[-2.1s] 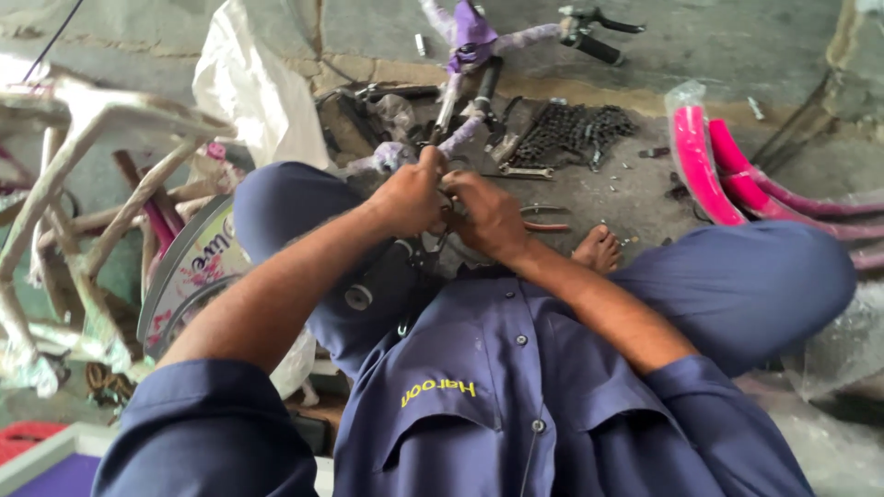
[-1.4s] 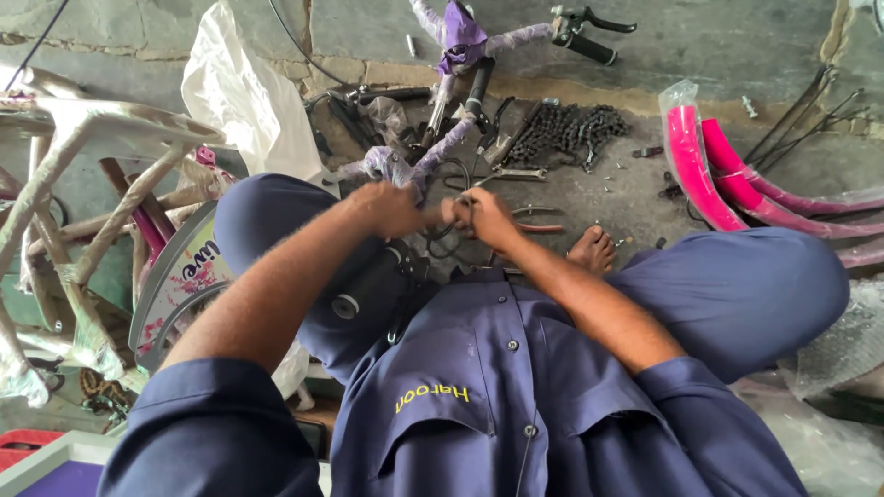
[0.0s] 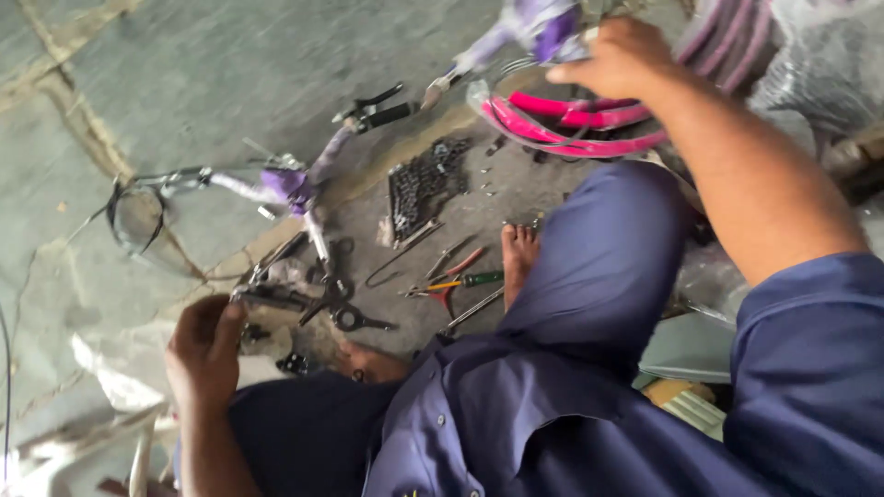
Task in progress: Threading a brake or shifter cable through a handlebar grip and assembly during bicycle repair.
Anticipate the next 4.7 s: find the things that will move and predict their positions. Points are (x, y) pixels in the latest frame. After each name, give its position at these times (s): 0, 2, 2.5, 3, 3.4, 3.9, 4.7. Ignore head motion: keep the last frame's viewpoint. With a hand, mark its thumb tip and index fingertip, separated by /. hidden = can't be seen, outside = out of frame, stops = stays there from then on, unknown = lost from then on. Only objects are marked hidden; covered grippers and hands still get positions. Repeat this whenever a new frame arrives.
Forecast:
purple wrapped handlebar with black grips: (287, 186) (287, 186) (315, 180) (304, 188) stops
black cable housing: (135, 217) (135, 217) (135, 217) (135, 217) (135, 217) (127, 221) (251, 215)
left hand: (242, 311)/(233, 305) (199, 201)/(191, 207) (358, 239)/(347, 235) (333, 218)/(334, 230) (203, 240)/(172, 227) (149, 223)/(146, 230) (250, 250)/(265, 242)
right hand: (553, 80)/(586, 55) (523, 88)/(517, 68) (464, 242)/(452, 209) (450, 234)/(438, 201) (463, 233)/(449, 204) (460, 246)/(443, 216) (242, 178)/(215, 134)

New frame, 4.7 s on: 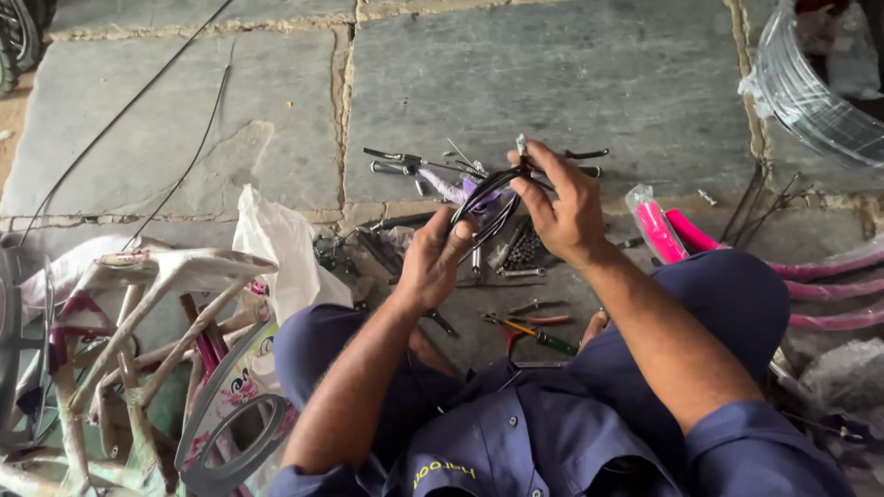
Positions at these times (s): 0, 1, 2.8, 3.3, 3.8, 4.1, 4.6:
black cable housing: (490, 203) (418, 185) (376, 167) (439, 198) (493, 205) (527, 195) (546, 162)
left hand: (468, 225)/(468, 226) (367, 171)/(381, 183) (322, 174)/(337, 181) (424, 216)/(423, 212) (554, 185)/(555, 174) (529, 193)/(528, 187) (535, 156)/(533, 138)
right hand: (517, 178)/(526, 143) (558, 199)/(534, 204) unknown

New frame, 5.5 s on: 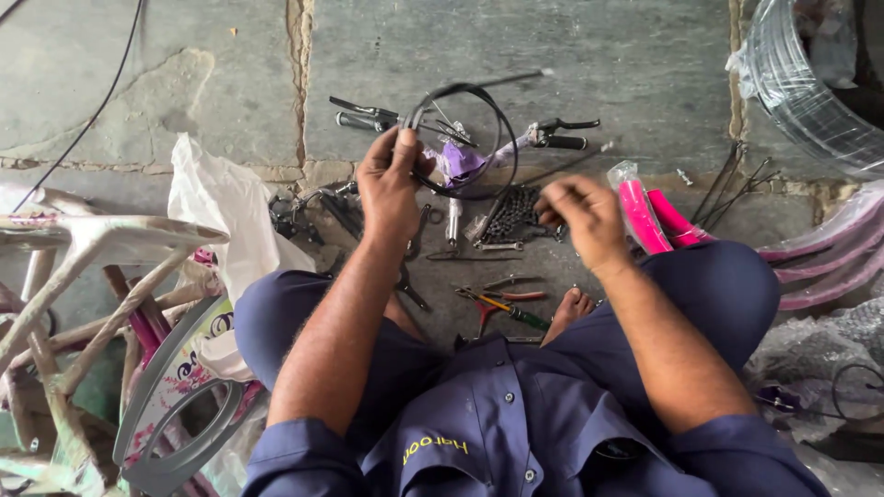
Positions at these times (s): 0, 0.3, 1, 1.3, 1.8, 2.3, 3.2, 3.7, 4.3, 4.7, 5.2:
black cable housing: (463, 135) (469, 135) (468, 155) (492, 192) (518, 188) (466, 164) (357, 116) (368, 121) (361, 133) (465, 182) (466, 187)
thin silver inner cable: hidden (592, 61) hidden hidden hidden hidden (600, 202) (699, 242) hidden hidden hidden
left hand: (408, 136)/(416, 131) (407, 137)/(417, 134) (416, 142)/(429, 144) (460, 164)/(466, 164) (518, 208)/(508, 216) (412, 136)/(443, 144) (272, 94)/(300, 98) (270, 94)/(302, 100) (265, 104)/(298, 110) (400, 125)/(451, 143) (463, 165)/(454, 151)
right hand: (562, 185)/(554, 186) (593, 168)/(583, 157) (620, 169)/(647, 149) (567, 185)/(570, 167) (525, 198)/(521, 201) (520, 216)/(528, 189) (660, 207)/(662, 200) unknown

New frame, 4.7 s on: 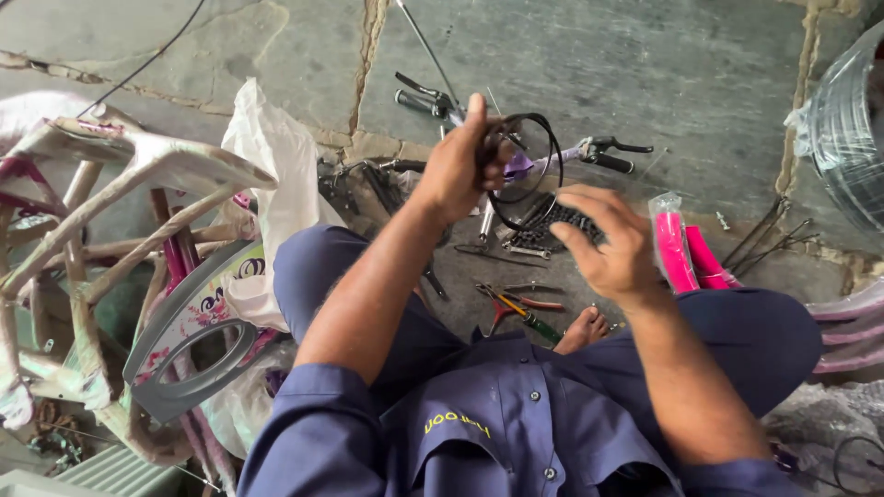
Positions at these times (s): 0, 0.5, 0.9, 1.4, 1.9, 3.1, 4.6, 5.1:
black cable housing: (522, 168) (519, 175) (548, 192) (546, 173) (507, 96) (334, 177) (236, 157) (403, 217)
thin silver inner cable: hidden hidden hidden hidden hidden (620, 196) (648, 192) (718, 155)
left hand: (471, 98)/(515, 128) (520, 152)/(511, 138) (534, 184)/(545, 125) (514, 149)/(509, 141) (454, 90)/(461, 96) (335, 146)/(318, 156) (191, 138)/(186, 142) (413, 227)/(399, 215)
right hand: (555, 224)/(565, 196) (505, 226)/(526, 192) (564, 206)/(550, 196) (582, 196)/(580, 186) (620, 189)/(591, 193) (863, 240)/(854, 235) (857, 261)/(847, 257) (828, 237)/(838, 227)

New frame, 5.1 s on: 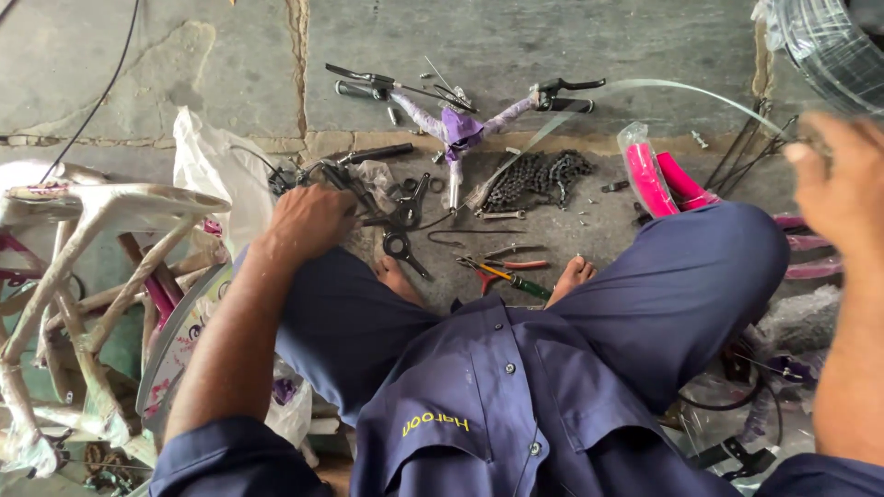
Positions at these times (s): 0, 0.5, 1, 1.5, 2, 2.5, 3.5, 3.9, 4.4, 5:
purple wrapped handlebar with black grips: (460, 131) (460, 131) (460, 131) (460, 131) (434, 152) (441, 83) (440, 130) (412, 161) (408, 155) (394, 148)
black cable housing: (352, 218) (371, 166) (311, 196) (499, 231) (514, 245) stops
thin silver inner cable: (663, 84) (575, 128) (535, 242) outside (647, 56) (644, 61) (515, 116) (498, 131) (554, 279) (530, 245)
left hand: (361, 226)/(346, 217) (298, 158)/(291, 152) (305, 213)/(289, 188) (475, 188)/(461, 167) (483, 153)/(475, 127) (460, 88)/(439, 78) (481, 208)/(388, 130) (378, 153)/(354, 144) (466, 171)/(421, 160) (447, 161)/(410, 150)
right hand: (790, 149)/(800, 136) (527, 247)/(508, 201) (635, 136)/(633, 127) outside/(811, 4) (784, 42)/(817, 29) (767, 21)/(783, 18) (478, 125)/(463, 119) (492, 132)/(480, 122) (494, 226)/(504, 228) (470, 212)/(459, 194)

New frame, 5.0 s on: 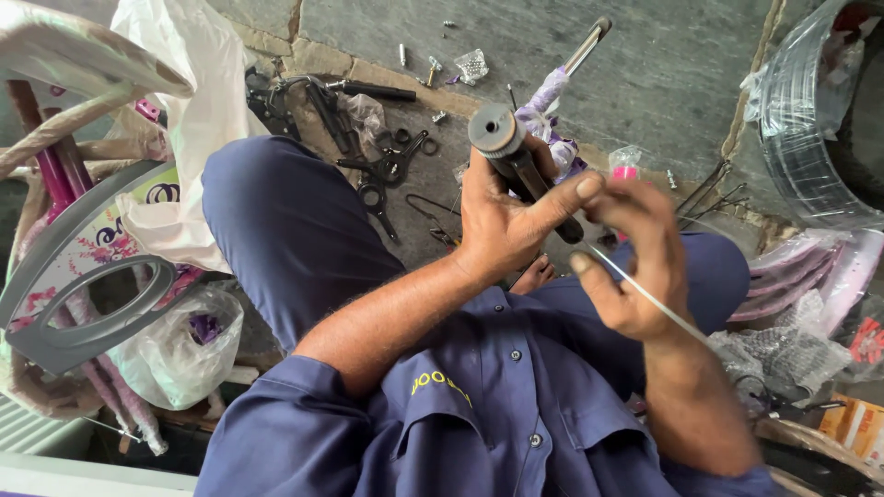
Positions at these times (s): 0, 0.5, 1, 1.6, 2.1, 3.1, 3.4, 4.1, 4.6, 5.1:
purple wrapped handlebar with black grips: (541, 152) (541, 153) (539, 132) (540, 131) (532, 120) (534, 124) (536, 120) (530, 139) (530, 147) (528, 150)
thin silver inner cable: (649, 297) (600, 122) (517, 263) (546, 174) (506, 174) (502, 157) (519, 180) (564, 171) (554, 127) (535, 177)
left hand: (592, 185)/(539, 155) (558, 98)/(506, 84) (529, 63)/(482, 59) (534, 50)/(482, 50) (524, 41)/(470, 39) (496, 33)/(470, 29) (512, 45)/(491, 44) (527, 54)/(480, 41) (528, 76)/(485, 61) (536, 83)/(491, 69)
right hand: (576, 240)/(589, 222) (526, 230)/(534, 200) (517, 186)/(527, 160) (488, 192)/(484, 196) (481, 221)/(486, 207) (498, 207)/(496, 193) (524, 144)/(514, 137) (527, 164)/(552, 119) (562, 135)/(567, 129) (518, 157)/(528, 138)

